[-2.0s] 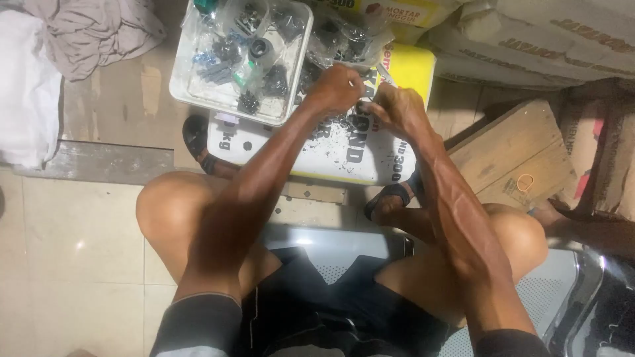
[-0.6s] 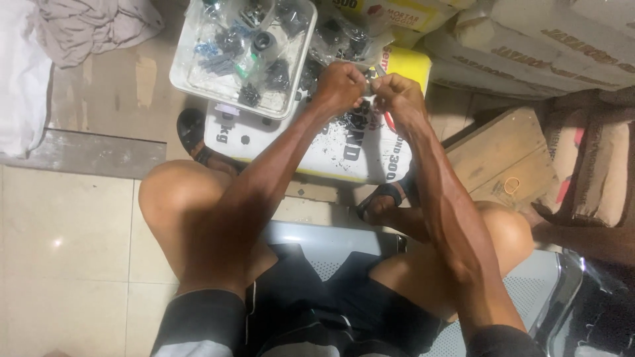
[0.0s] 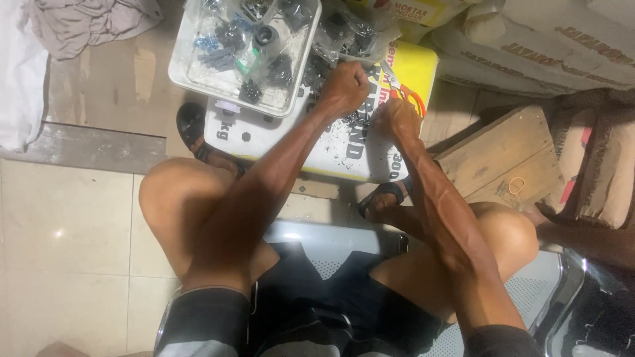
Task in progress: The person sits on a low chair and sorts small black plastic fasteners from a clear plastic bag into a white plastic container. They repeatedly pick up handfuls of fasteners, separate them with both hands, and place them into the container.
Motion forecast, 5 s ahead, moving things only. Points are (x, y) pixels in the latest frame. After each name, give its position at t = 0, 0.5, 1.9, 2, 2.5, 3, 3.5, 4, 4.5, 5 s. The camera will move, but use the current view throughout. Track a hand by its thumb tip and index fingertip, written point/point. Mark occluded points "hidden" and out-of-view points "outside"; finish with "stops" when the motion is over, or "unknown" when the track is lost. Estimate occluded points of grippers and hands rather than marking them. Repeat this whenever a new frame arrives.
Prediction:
small silver metal pin tool: hidden hidden hidden hidden hidden hidden (401, 90) (384, 77) stops
left hand: (360, 91)/(365, 92) (357, 86)/(362, 91) (339, 80)/(341, 85) (336, 75)/(338, 80) (340, 76)/(336, 85) (341, 63)/(345, 85) (368, 67)/(368, 67) (375, 69)/(373, 61) stops
right hand: (378, 109)/(386, 113) (384, 95)/(383, 102) (369, 116)/(366, 110) (381, 114)/(381, 110) (382, 114)/(384, 117) (384, 104)/(385, 115) (413, 97)/(405, 99) (394, 96)/(385, 101) (393, 84)/(382, 91) (391, 86)/(383, 96)

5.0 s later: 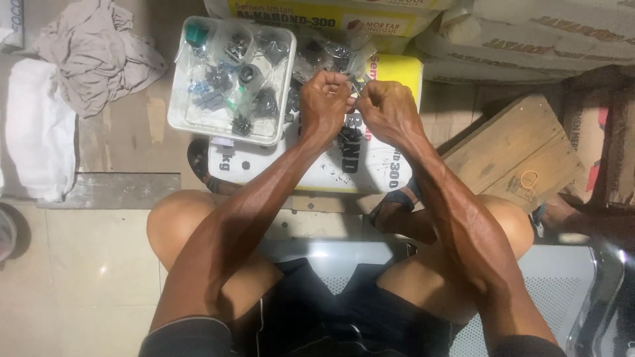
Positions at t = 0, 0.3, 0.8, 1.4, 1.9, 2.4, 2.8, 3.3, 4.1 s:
small silver metal pin tool: (356, 91) (355, 95) (356, 90) (358, 106) (357, 106) (354, 107) (366, 84) (352, 98) hidden
left hand: (345, 87)/(346, 80) (345, 88)/(345, 81) (348, 89)/(353, 89) (346, 107)/(358, 111) (346, 102)/(348, 100) (347, 105)/(356, 89) (344, 90)/(345, 98) (344, 93)/(348, 97) (319, 84)/(324, 95)
right hand: (368, 99)/(362, 110) (369, 99)/(362, 111) (352, 95)/(366, 69) (355, 103)/(370, 100) (364, 123)/(362, 127) (361, 110)/(359, 107) (371, 82)/(372, 82) (354, 95)/(362, 98) (364, 100)/(361, 105)

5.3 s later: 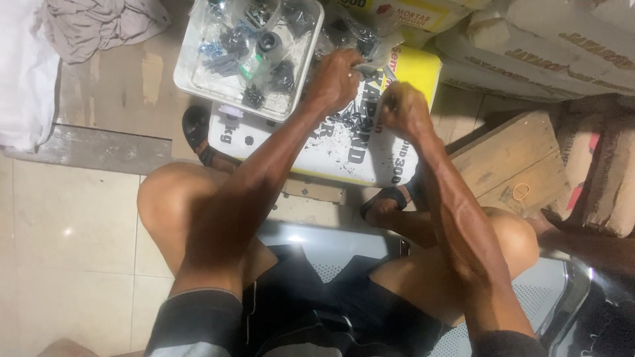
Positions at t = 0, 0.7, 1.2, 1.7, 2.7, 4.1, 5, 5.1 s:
small silver metal pin tool: hidden (370, 93) (374, 88) hidden hidden (386, 81) hidden hidden
left hand: (358, 73)/(366, 70) (353, 95)/(362, 95) (357, 89)/(363, 96) (341, 68)/(343, 78) (368, 80)/(380, 80) (370, 53)/(373, 63) (373, 75)/(370, 61) (374, 75)/(372, 66)
right hand: (395, 105)/(384, 105) (380, 94)/(374, 90) (380, 89)/(378, 92) (394, 114)/(381, 118) (389, 107)/(389, 105) (399, 83)/(397, 83) (376, 108)/(373, 111) (377, 108)/(373, 112)

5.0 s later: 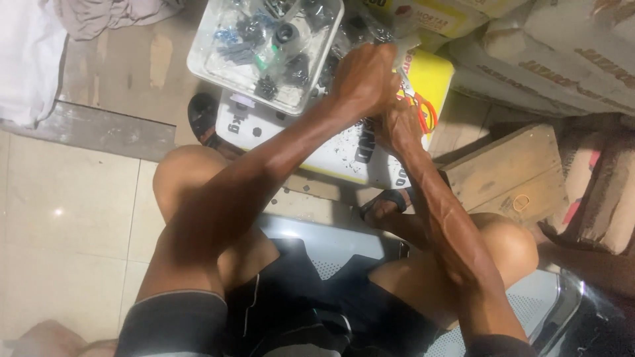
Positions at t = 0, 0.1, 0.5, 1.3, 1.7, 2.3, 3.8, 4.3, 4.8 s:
left hand: (391, 75)/(389, 62) (392, 75)/(390, 67) (385, 95)/(383, 100) (397, 60)/(403, 59) (390, 78)/(400, 72) (420, 70)/(418, 61) (384, 80)/(381, 89) (385, 57)/(386, 66) (407, 81)/(403, 92)
right hand: (388, 109)/(384, 112) (389, 109)/(384, 113) (391, 109)/(389, 116) (427, 65)/(428, 66) (419, 70)/(416, 78) (417, 81)/(421, 81) (386, 111)/(386, 122) (373, 116)/(370, 118) (434, 89)/(435, 84)

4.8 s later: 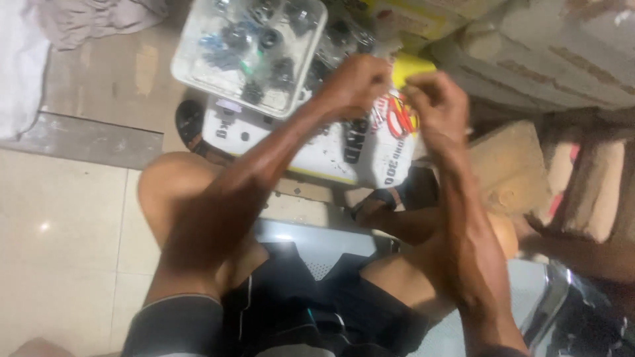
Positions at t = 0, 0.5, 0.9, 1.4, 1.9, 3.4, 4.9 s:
small silver metal pin tool: hidden (374, 101) (375, 88) hidden hidden (370, 83) hidden
left hand: (383, 82)/(380, 93) (362, 99)/(360, 108) (378, 84)/(371, 90) (339, 61)/(342, 72) (349, 65)/(351, 69) (348, 82)/(354, 94) (338, 74)/(347, 81)
right hand: (409, 89)/(410, 84) (380, 103)/(374, 100) (377, 89)/(380, 93) (386, 110)/(378, 113) (370, 108)/(364, 113) (380, 89)/(376, 88) (371, 114)/(364, 121)

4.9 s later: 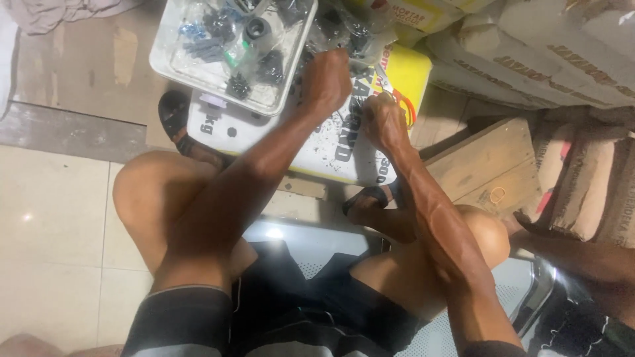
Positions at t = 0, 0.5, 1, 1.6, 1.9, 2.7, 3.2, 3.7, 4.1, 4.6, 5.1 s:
left hand: (336, 63)/(345, 71) (367, 84)/(369, 96) (361, 80)/(367, 97) (360, 68)/(360, 85) (374, 69)/(372, 76) (339, 59)/(341, 68) (341, 65)/(349, 72) (356, 86)/(365, 94) (365, 63)/(367, 73) (351, 75)/(364, 83) (365, 63)/(370, 76)
right hand: (369, 107)/(362, 114) (356, 109)/(355, 104) (397, 85)/(397, 82) (386, 81)/(380, 78) (383, 84)/(388, 82) (368, 114)/(362, 113) (354, 113)/(355, 113) (360, 116)/(356, 104) (392, 84)/(392, 74) (383, 87)/(386, 84) (391, 74)/(391, 81)

